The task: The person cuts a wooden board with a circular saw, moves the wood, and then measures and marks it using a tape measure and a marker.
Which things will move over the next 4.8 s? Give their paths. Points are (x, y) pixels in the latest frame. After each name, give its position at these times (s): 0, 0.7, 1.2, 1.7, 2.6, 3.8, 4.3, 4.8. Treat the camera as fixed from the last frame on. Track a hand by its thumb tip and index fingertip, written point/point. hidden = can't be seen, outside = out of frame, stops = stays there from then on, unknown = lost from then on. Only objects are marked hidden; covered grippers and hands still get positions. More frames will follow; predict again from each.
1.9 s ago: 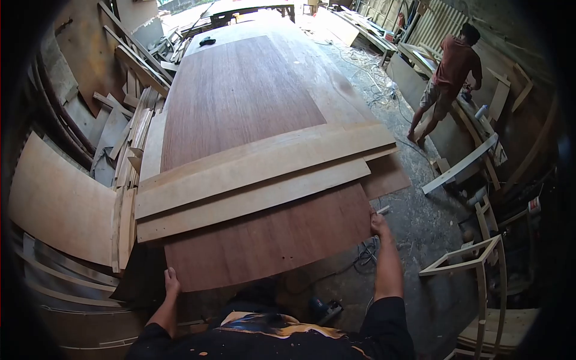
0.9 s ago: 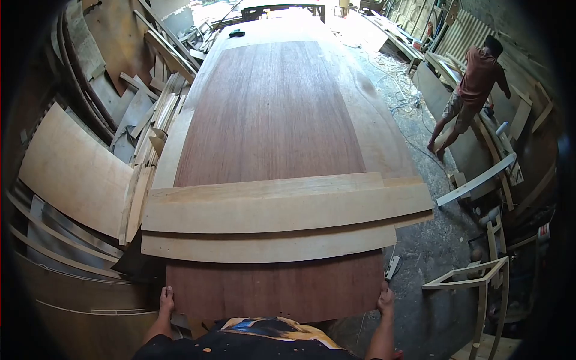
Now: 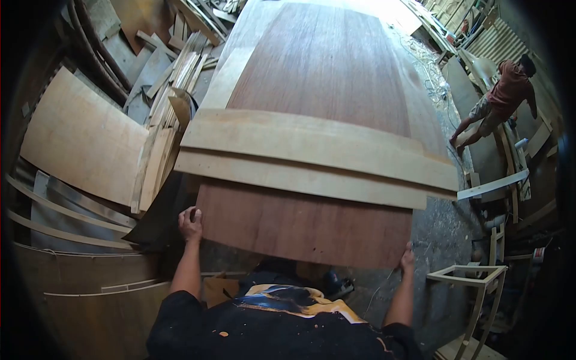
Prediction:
large reddish-brown wooden panel: (317, 99) (309, 94) (324, 71) (332, 63) (351, 32) (349, 21) (360, 17) (377, 13)
left hand: (199, 212)/(195, 210) (213, 219)/(217, 219) (240, 172)/(239, 173) (260, 145)/(258, 146) (304, 78)/(300, 80) (322, 38)/(317, 38) (365, 82)/(361, 78) (367, 80)/(361, 78)
right hand: (410, 242)/(403, 245) (358, 263)/(363, 249) (376, 217)/(381, 201) (392, 187)/(393, 169) (407, 109)/(405, 99) (400, 55)/(398, 53) (401, 59)/(400, 55) (449, 134)/(449, 135)

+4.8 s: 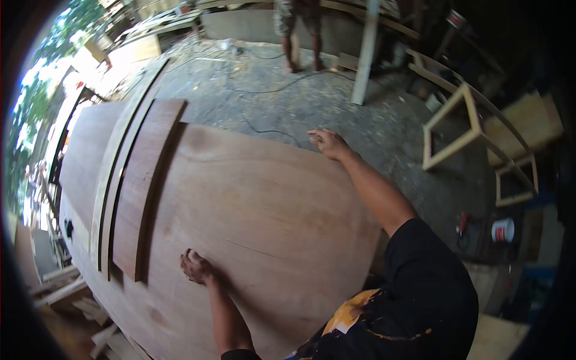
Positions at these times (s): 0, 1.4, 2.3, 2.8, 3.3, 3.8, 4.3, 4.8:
left hand: (191, 252)/(187, 252) (378, 247)/(388, 226) (372, 214)/(361, 198) (386, 212)/(365, 197) (364, 169)/(346, 171) (271, 71)/(266, 75) (189, 74)/(187, 77) (154, 74)/(157, 85)
right hand: (313, 140)/(312, 135) (449, 277)/(444, 278) (463, 167)/(460, 169) (404, 102)/(402, 105) (338, 64)/(339, 67) (283, 38)/(284, 42) (179, 41)/(180, 46) (159, 49)/(159, 54)

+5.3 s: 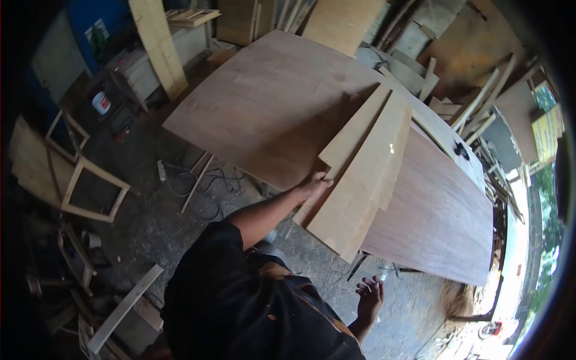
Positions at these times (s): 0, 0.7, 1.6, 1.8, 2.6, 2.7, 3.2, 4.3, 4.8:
stack of pale plywood strips: (364, 171) (280, 152) (247, 131) stops
left hand: (330, 180)/(323, 177) (221, 192)/(223, 196) (298, 202)/(302, 198) (306, 217)/(308, 215) (303, 226)/(302, 224) (306, 223)/(303, 221) (319, 227)/(312, 228) (306, 223)/(311, 223) (288, 178)/(291, 179)
right hand: (378, 282)/(374, 275) (285, 203)/(300, 193) (363, 275)/(365, 270) (353, 297)/(355, 294) (339, 299)/(340, 296) (334, 304)/(334, 301) (287, 335)/(287, 334) (344, 261)/(338, 259) (351, 241)/(345, 242)

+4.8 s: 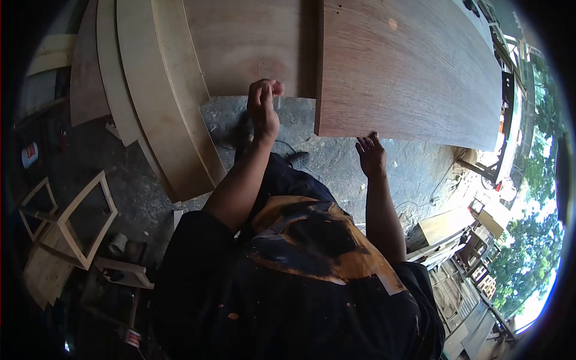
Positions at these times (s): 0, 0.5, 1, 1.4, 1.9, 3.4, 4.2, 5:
left hand: (267, 86)/(272, 81) (294, 113)/(290, 99) (315, 132)/(321, 130) (315, 129)/(314, 117) (316, 152)/(315, 133) (391, 162)/(391, 156) (346, 276)/(344, 272) (326, 250)/(323, 247)
right hand: (378, 134)/(369, 132) (374, 136)/(367, 132) (376, 135)/(371, 133) (377, 135)/(371, 134) (374, 135)/(371, 135) (343, 226)/(339, 226) (276, 251)/(273, 249) (261, 214)/(262, 211)

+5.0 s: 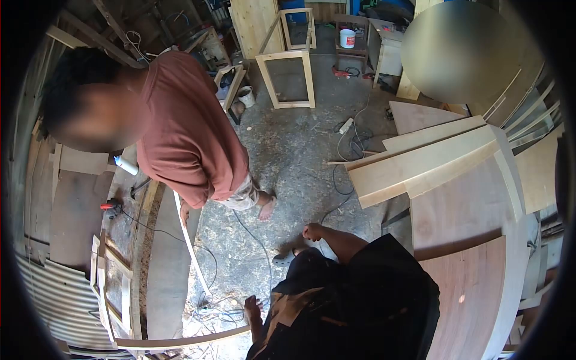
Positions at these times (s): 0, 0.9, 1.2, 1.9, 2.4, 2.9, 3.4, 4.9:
left hand: (252, 297)/(253, 295) (263, 310)/(263, 309) (251, 318)/(251, 316) (248, 335)/(253, 334) (334, 335)/(334, 333) outside outside unknown
right hand: (304, 238)/(304, 239) (301, 239)/(300, 241) (293, 244)/(293, 245) (248, 268)/(254, 266) (236, 338)/(237, 337) outside outside unknown

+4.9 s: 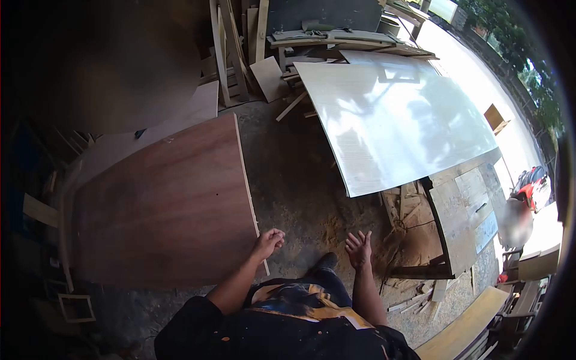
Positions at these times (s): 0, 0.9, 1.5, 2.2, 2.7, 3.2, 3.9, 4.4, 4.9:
large reddish-brown wooden panel: (157, 211) (157, 211) (157, 211) (157, 211) (157, 211) (157, 211) (157, 211) (157, 211) (138, 190)
large glossy white sheet: (396, 121) (415, 87) (409, 88) (400, 122) (400, 122) (400, 122) hidden hidden hidden
left hand: (281, 234)/(283, 235) (357, 67)/(368, 76) (366, 80)/(374, 84) (266, 102)/(265, 105) (230, 112)/(222, 111) (230, 119)/(224, 119) (226, 117)/(224, 116) (221, 109)/(216, 107) (233, 255)/(235, 269)
right hand: (370, 234)/(358, 232) (428, 118)/(425, 119) (441, 145)/(437, 155) (357, 50)/(358, 56) (269, 38)/(267, 40) (229, 77)/(228, 80) (245, 85)/(246, 88) (233, 98)/(232, 103) (231, 118)/(231, 119)

